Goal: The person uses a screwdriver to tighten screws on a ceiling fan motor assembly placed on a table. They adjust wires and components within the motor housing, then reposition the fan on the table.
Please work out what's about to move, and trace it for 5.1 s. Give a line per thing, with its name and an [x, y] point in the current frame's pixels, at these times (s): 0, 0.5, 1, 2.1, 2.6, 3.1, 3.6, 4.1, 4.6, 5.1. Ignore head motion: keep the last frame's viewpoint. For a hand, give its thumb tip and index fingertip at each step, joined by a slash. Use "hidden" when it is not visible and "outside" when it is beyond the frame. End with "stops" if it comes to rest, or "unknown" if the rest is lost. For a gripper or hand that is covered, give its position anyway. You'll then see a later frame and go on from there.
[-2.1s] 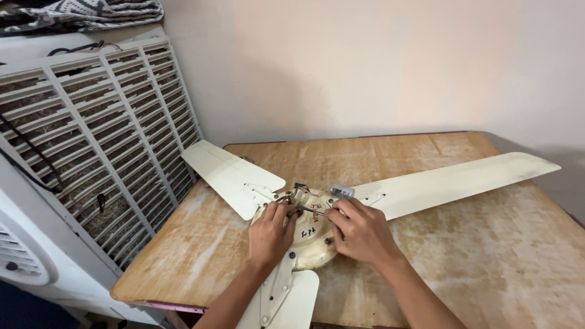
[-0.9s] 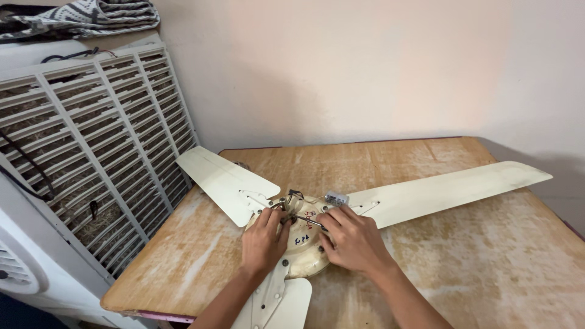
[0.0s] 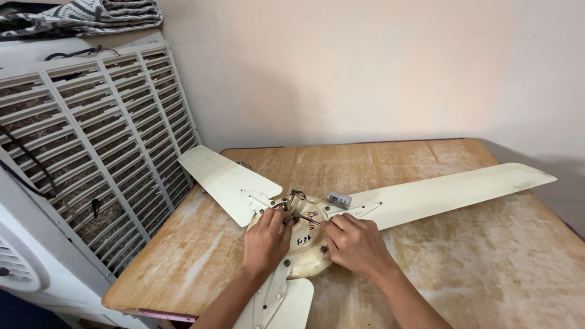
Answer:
right hand: [330, 231]/[326, 227] [326, 232]/[324, 225] [331, 236]/[325, 228] [332, 241]/[324, 228] [323, 239]/[321, 225] [325, 241]/[322, 230] [329, 242]/[323, 226] [324, 235]/[324, 224] [317, 232]/[321, 226] [322, 237]/[322, 226]

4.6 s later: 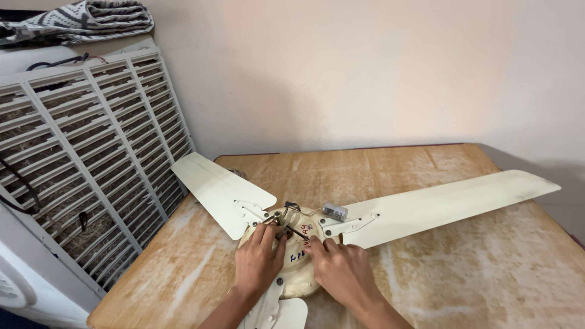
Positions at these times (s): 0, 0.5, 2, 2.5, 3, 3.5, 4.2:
black-handled screwdriver: [309, 240] [311, 243] [308, 242] [309, 241] [311, 242] [311, 243] [327, 237]
right hand: [313, 248]/[316, 242] [318, 254]/[318, 243] [316, 254]/[315, 246] [325, 256]/[320, 243] [325, 258]/[318, 246] [328, 251]/[319, 244] [327, 242]/[336, 240]

